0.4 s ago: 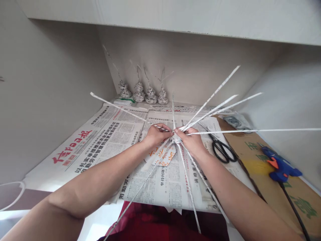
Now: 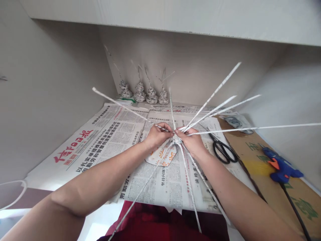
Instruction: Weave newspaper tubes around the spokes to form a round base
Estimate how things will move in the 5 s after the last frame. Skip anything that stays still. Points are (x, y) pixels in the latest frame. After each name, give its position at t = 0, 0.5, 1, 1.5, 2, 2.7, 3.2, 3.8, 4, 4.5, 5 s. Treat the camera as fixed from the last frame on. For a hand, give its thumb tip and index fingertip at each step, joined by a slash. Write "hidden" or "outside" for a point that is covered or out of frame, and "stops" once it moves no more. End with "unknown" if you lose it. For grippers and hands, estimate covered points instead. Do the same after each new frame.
right hand: (176, 130)/(176, 130) (178, 129)/(176, 127) (179, 128)/(176, 123) (178, 130)/(175, 125) (178, 128)/(180, 129) (176, 131)/(180, 133) (179, 126)/(177, 129) stops

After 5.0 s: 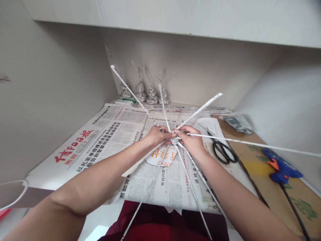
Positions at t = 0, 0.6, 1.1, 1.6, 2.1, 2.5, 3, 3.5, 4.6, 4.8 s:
woven newspaper-tube base with spokes: (176, 139) (174, 138) (170, 129) (174, 133) (175, 134) (177, 137) stops
left hand: (178, 135)/(173, 134) (177, 133)/(172, 133) (166, 124)/(166, 124) (172, 129)/(171, 128) (174, 131)/(172, 130) (177, 131)/(175, 130) (177, 131)/(176, 128) (174, 135)/(178, 132) (176, 132)/(174, 133) (176, 131)/(172, 134)
right hand: (177, 130)/(176, 130) (180, 127)/(178, 128) (181, 123)/(172, 129) (177, 129)/(172, 133) (174, 132)/(173, 131) (177, 129)/(176, 131) (177, 129)/(177, 133) (176, 134)/(176, 134) (177, 130)/(178, 134) (177, 130)/(178, 134)

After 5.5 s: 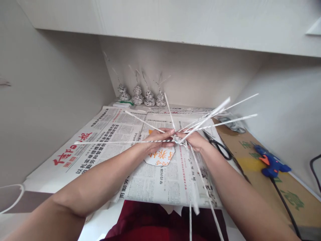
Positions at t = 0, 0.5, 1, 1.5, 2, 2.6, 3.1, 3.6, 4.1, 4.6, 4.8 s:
woven newspaper-tube base with spokes: (178, 139) (175, 140) (174, 140) (173, 140) (173, 139) (173, 141) (173, 141) (173, 141) (173, 142) (167, 133) (169, 132)
left hand: (176, 132)/(176, 133) (177, 135)/(174, 131) (176, 132)/(169, 134) (176, 133)/(169, 137) (174, 133)/(170, 135) (174, 136)/(171, 134) (175, 137)/(173, 134) (174, 138)/(171, 135) (174, 137)/(171, 136) (166, 129)/(164, 129) (167, 128)/(166, 129)
right hand: (175, 133)/(179, 137) (174, 132)/(174, 133) (175, 131)/(176, 131) (175, 132)/(175, 132) (173, 133)/(175, 135) (174, 133)/(172, 132) (174, 133)/(172, 134) (174, 133)/(173, 133) (174, 132)/(175, 133) (176, 129)/(176, 131) (176, 129)/(173, 133)

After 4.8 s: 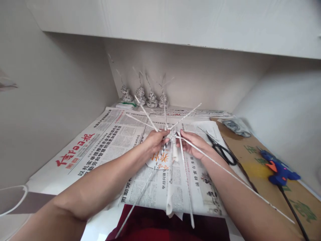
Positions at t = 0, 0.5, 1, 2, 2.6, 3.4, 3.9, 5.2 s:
woven newspaper-tube base with spokes: (173, 135) (172, 136) (175, 141) (175, 142) (182, 139) (177, 143) stops
left hand: (170, 131)/(169, 132) (172, 132)/(169, 133) (176, 134)/(173, 134) (175, 137)/(174, 133) (177, 143)/(179, 131) (177, 139)/(174, 136) stops

